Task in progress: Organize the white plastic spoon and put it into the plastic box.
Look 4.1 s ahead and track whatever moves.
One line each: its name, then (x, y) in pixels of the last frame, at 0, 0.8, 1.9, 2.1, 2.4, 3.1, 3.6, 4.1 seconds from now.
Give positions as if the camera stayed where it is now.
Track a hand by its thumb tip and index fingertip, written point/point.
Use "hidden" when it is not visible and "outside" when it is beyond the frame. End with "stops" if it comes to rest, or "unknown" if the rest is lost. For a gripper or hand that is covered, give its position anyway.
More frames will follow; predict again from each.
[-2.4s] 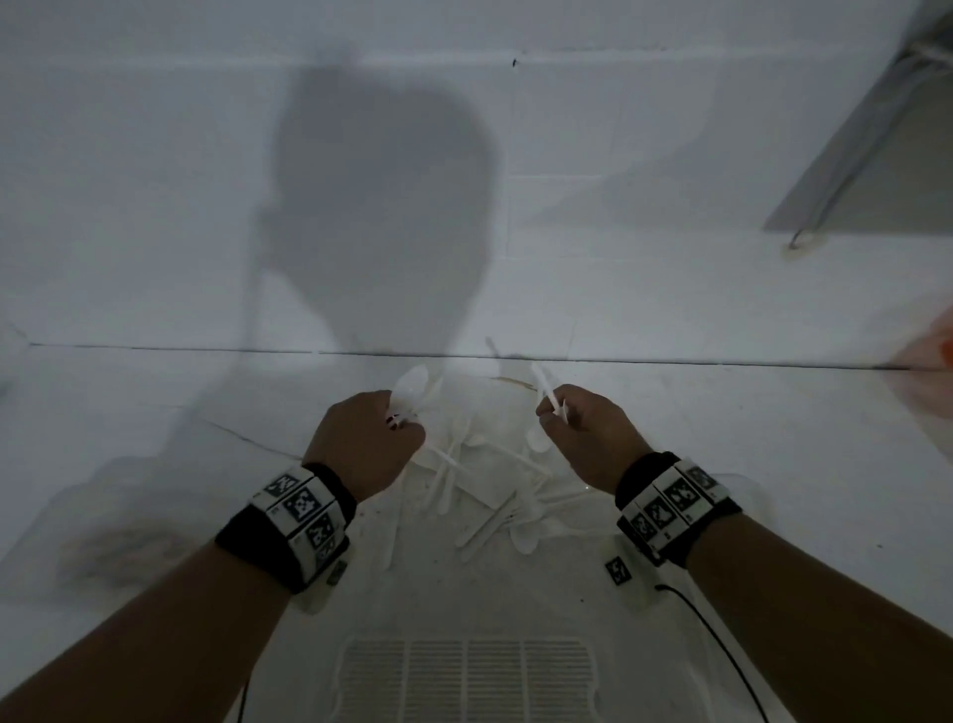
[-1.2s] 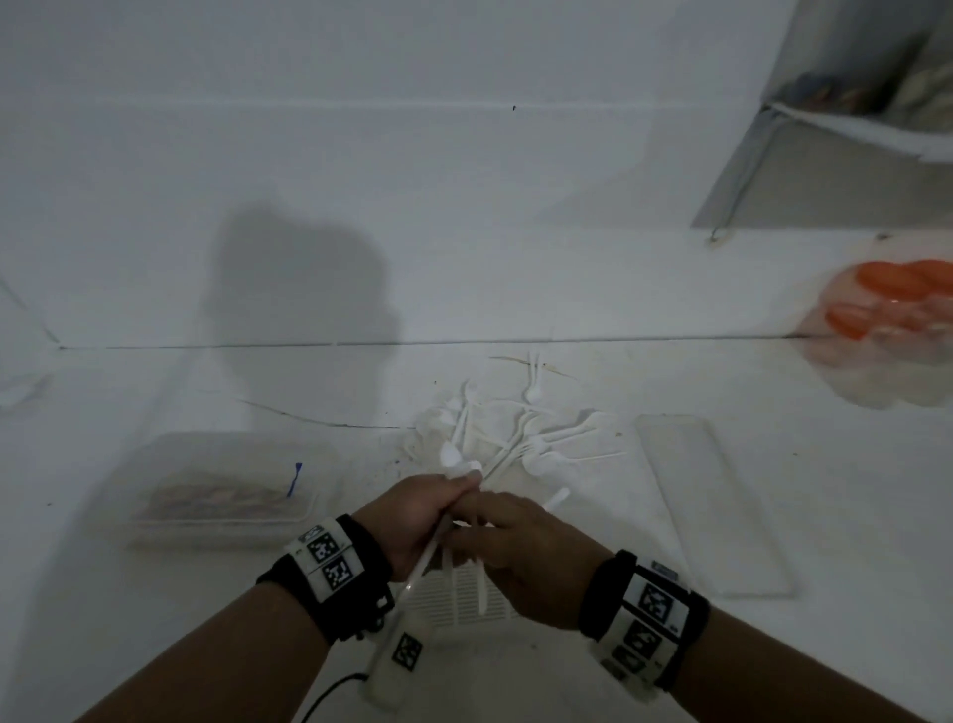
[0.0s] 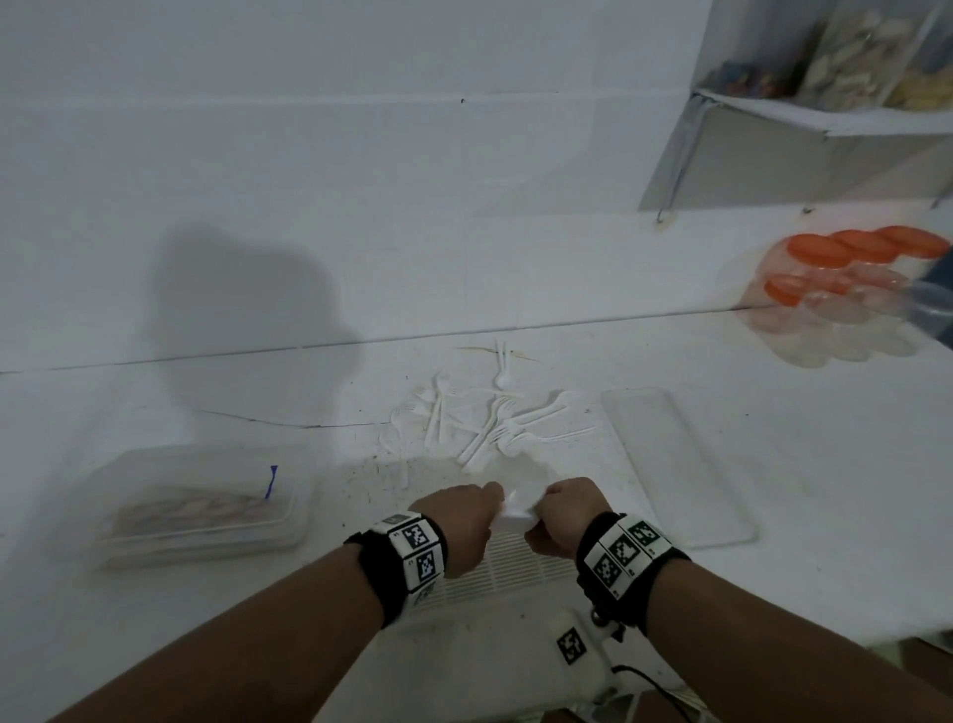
bunch of white plastic spoons: (511, 514) (477, 560) stops
white plastic spoon: (503, 370) (503, 370) (525, 354) (530, 343) (488, 417) (520, 375) (540, 390) (551, 386)
left hand: (483, 528)/(489, 508) (467, 410)/(457, 423) (506, 438)/(491, 433) (476, 429)/(470, 423) (469, 443)/(473, 432) (398, 431)/(398, 441) (476, 476)/(470, 466) (458, 433)/(444, 401)
right hand: (535, 523)/(525, 521) (564, 384)/(557, 392) (536, 356)/(531, 358) (533, 353)/(531, 353) (498, 437)/(488, 414) (518, 384)/(536, 391) (538, 409)/(544, 402) (553, 403)/(558, 393)

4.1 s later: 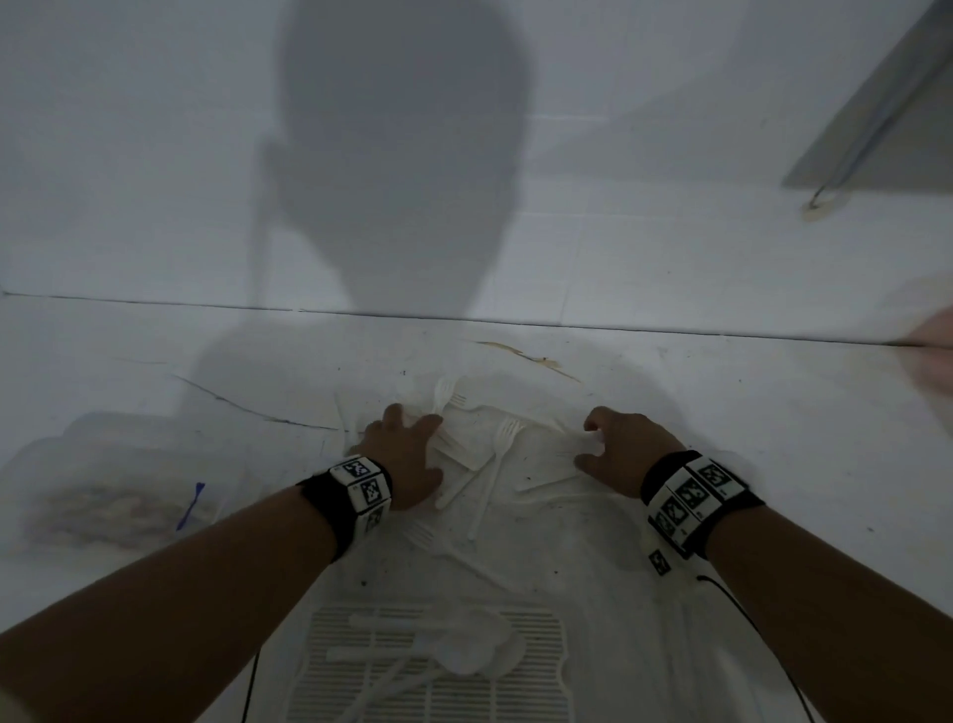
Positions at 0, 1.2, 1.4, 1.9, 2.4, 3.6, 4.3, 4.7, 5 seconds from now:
bunch of white plastic spoons: (436, 650) (436, 650) (436, 650) (436, 650) (442, 604) (441, 662) (463, 647) (479, 678) (475, 682)
white plastic spoon: (578, 434) (396, 620) (378, 640) (377, 650) hidden hidden hidden hidden hidden
left hand: (441, 473)/(436, 420) (313, 593)/(315, 561) (303, 627)/(308, 585) (293, 617)/(310, 579) (355, 642)/(375, 596) (394, 644)/(395, 637) (414, 707)/(442, 635) outside/(459, 680) (423, 716)/(466, 657)
right hand: (578, 454)/(589, 437) (451, 621)/(441, 605) (434, 631)/(427, 613) (471, 621)/(458, 586) (476, 659)/(495, 595) (513, 628)/(514, 618) (570, 660)/(556, 624) (571, 661)/(557, 627) (552, 649)/(550, 627)

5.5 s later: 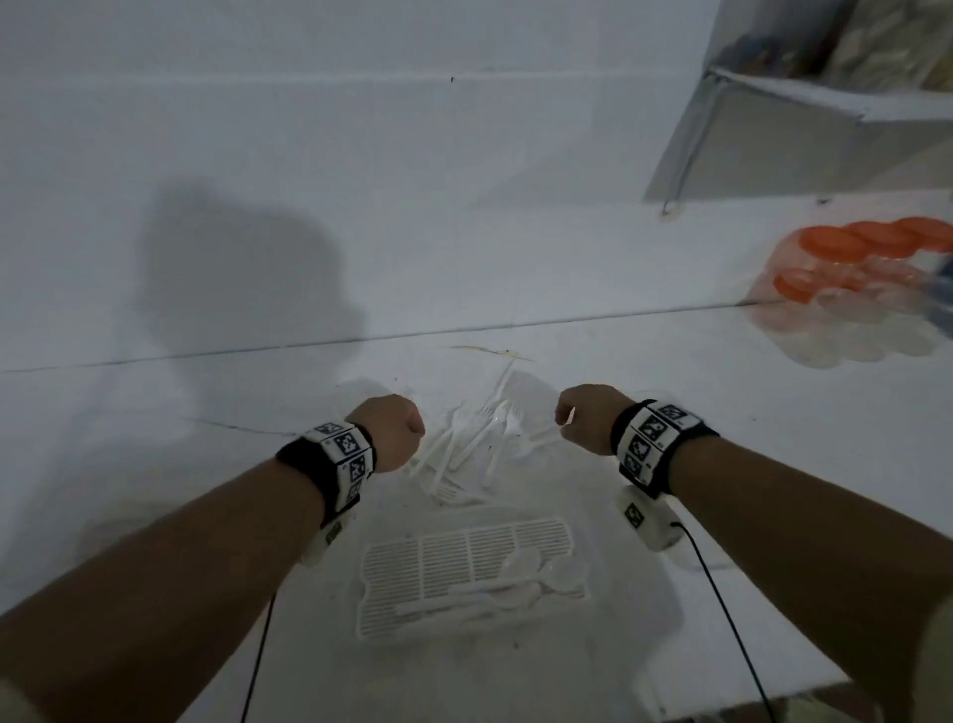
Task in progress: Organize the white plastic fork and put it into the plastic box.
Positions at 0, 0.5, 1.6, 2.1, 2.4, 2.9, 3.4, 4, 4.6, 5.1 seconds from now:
bunch of white plastic forks: (476, 440) (476, 440) (476, 440) (479, 425) (478, 420) (399, 418) (330, 418) (354, 409) (353, 403) (350, 399)
left hand: (417, 434)/(418, 440) (489, 486)/(495, 467) (412, 414)/(407, 411) (473, 440)/(447, 421) (454, 433)/(440, 433) (395, 429)/(399, 439) (329, 409)/(324, 426) (346, 420)/(339, 432) (350, 427)/(338, 435) (363, 435)/(350, 435)
right hand: (567, 425)/(563, 422) (548, 434)/(547, 437) (542, 405)/(544, 390) (491, 426)/(520, 435) (508, 424)/(518, 431) (498, 371)/(509, 373) (478, 374)/(477, 368) (458, 414)/(493, 417) (470, 389)/(487, 402) (450, 386)/(459, 391)

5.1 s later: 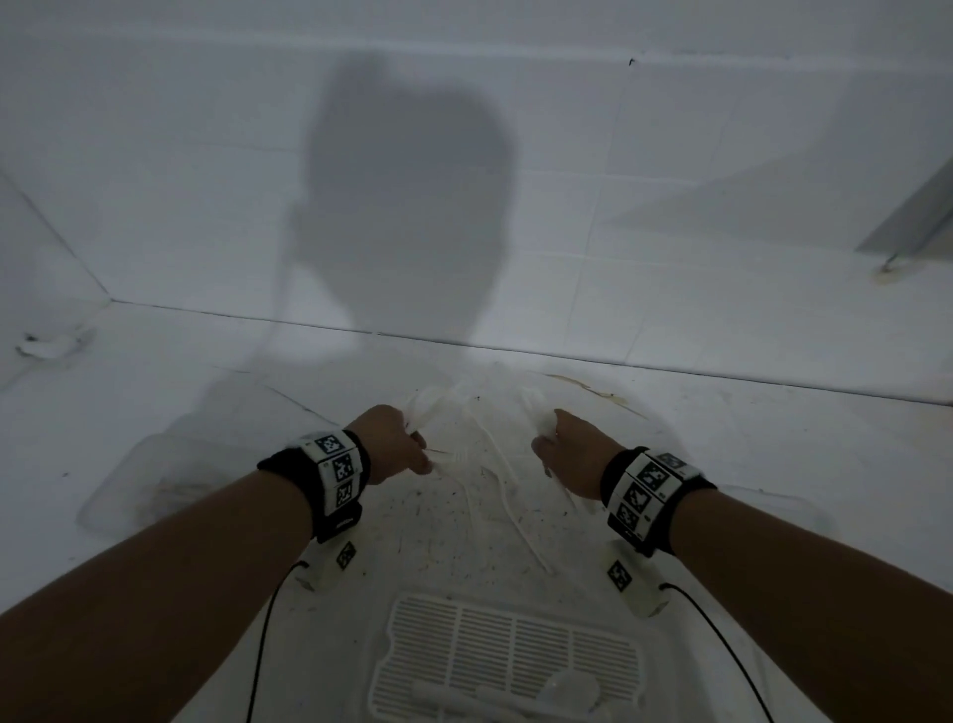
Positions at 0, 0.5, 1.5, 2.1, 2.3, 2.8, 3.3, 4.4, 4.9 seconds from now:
bunch of white plastic forks: (424, 417) (474, 446) (453, 404) (459, 456) (430, 448) (500, 430) (522, 444) (473, 432) (501, 447)
left hand: (428, 466)/(415, 461) (457, 458)/(438, 483) (472, 416)/(476, 428) (489, 440)/(497, 477) (463, 427)/(462, 456) (525, 471)/(536, 469) (549, 475)/(555, 470) (518, 432)/(501, 457) (514, 470)/(507, 455)
right hand: (537, 436)/(545, 442) (487, 483)/(517, 454) (542, 413)/(539, 435) (462, 471)/(468, 499) (492, 457)/(494, 473) (511, 396)/(495, 416) (511, 419)/(542, 388) (480, 486)/(491, 488) (474, 438)/(491, 402)

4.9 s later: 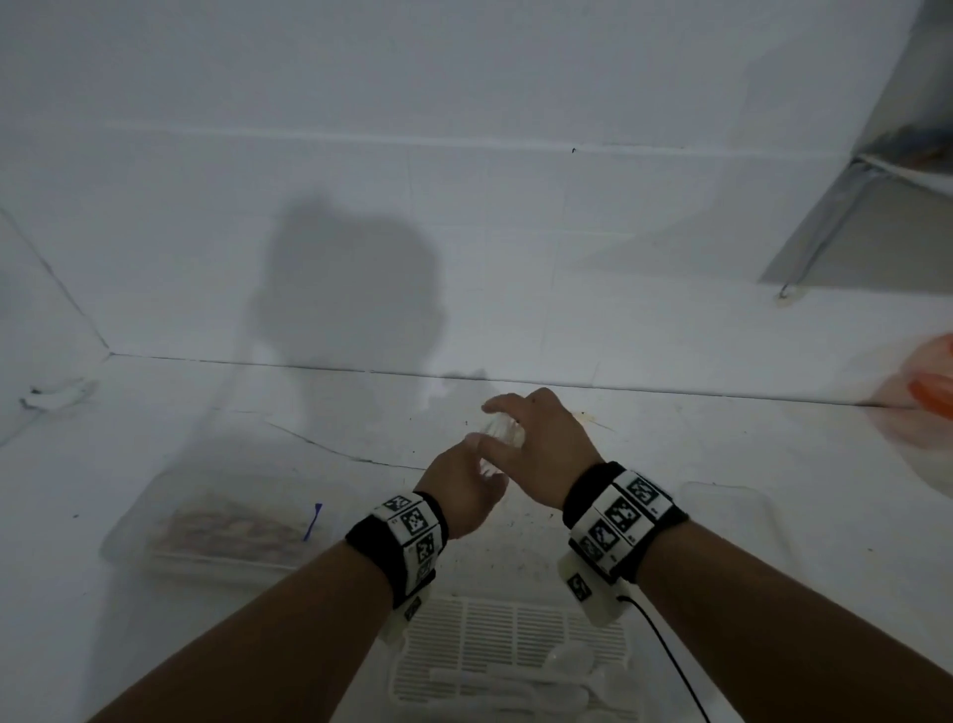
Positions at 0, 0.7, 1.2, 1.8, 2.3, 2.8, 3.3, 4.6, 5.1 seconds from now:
bunch of white plastic forks: (496, 444) (490, 457) (481, 473) (473, 486) (511, 543) (465, 601) (486, 623) (530, 624) (491, 621)
left hand: (506, 468)/(499, 458) (526, 482)/(511, 490) (517, 490)/(509, 494) (499, 464)/(515, 481) (440, 516)/(426, 495) (446, 615)/(445, 565) (445, 623)/(442, 573) (494, 630)/(504, 627) (437, 656)/(420, 576)
right hand: (474, 437)/(484, 410) (500, 426)/(497, 408) (484, 429)/(490, 418) (475, 542)/(464, 521) (558, 588)/(566, 584) (525, 628)/(516, 609) (569, 594)/(551, 579) (593, 662)/(586, 632) (597, 597)/(593, 608)

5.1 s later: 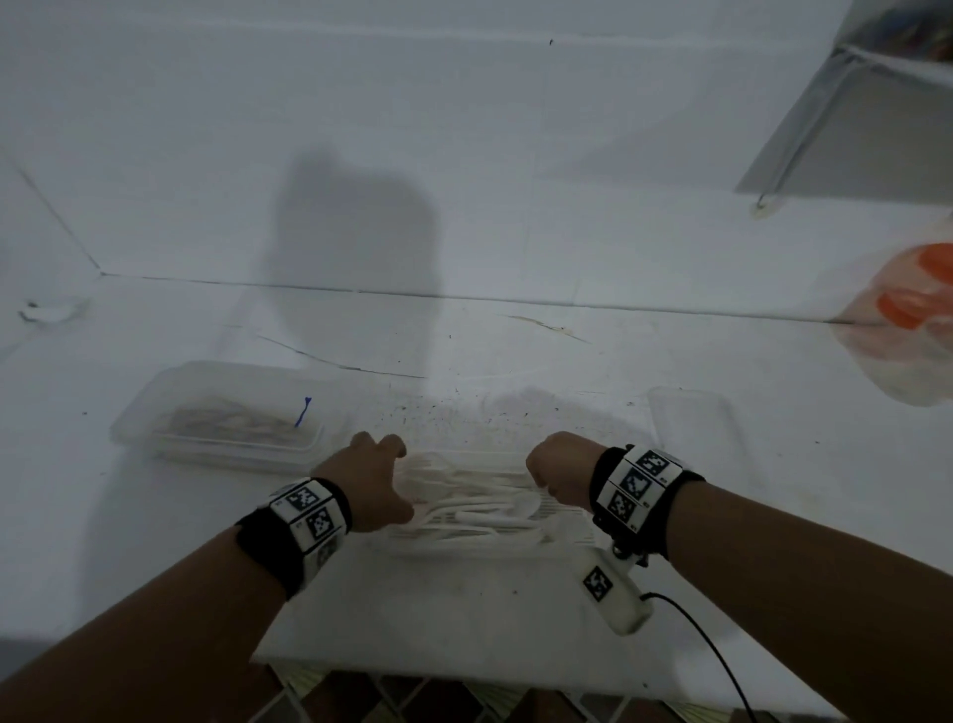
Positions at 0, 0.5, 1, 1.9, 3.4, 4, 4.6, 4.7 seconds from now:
bunch of white plastic spoons: (491, 534) (491, 534) (491, 534) (491, 534) (491, 534) (565, 529) (536, 528) (536, 528)
bunch of white plastic forks: (465, 489) (458, 496) (462, 498) (460, 488) (507, 486) (484, 488) (461, 490) (461, 490)
left hand: (415, 513)/(402, 455) (420, 505)/(404, 466) (437, 507)/(431, 481) (440, 487)/(428, 482) (491, 515)/(496, 511) (520, 503)/(524, 505) (393, 487)/(385, 465) (390, 480)/(386, 462)
right hand: (560, 472)/(557, 482) (538, 479)/(519, 484) (511, 551)/(496, 533) (495, 571)/(517, 530) (592, 512)/(587, 513) (613, 501)/(593, 499) (676, 525)/(762, 490) (682, 515)/(754, 472)

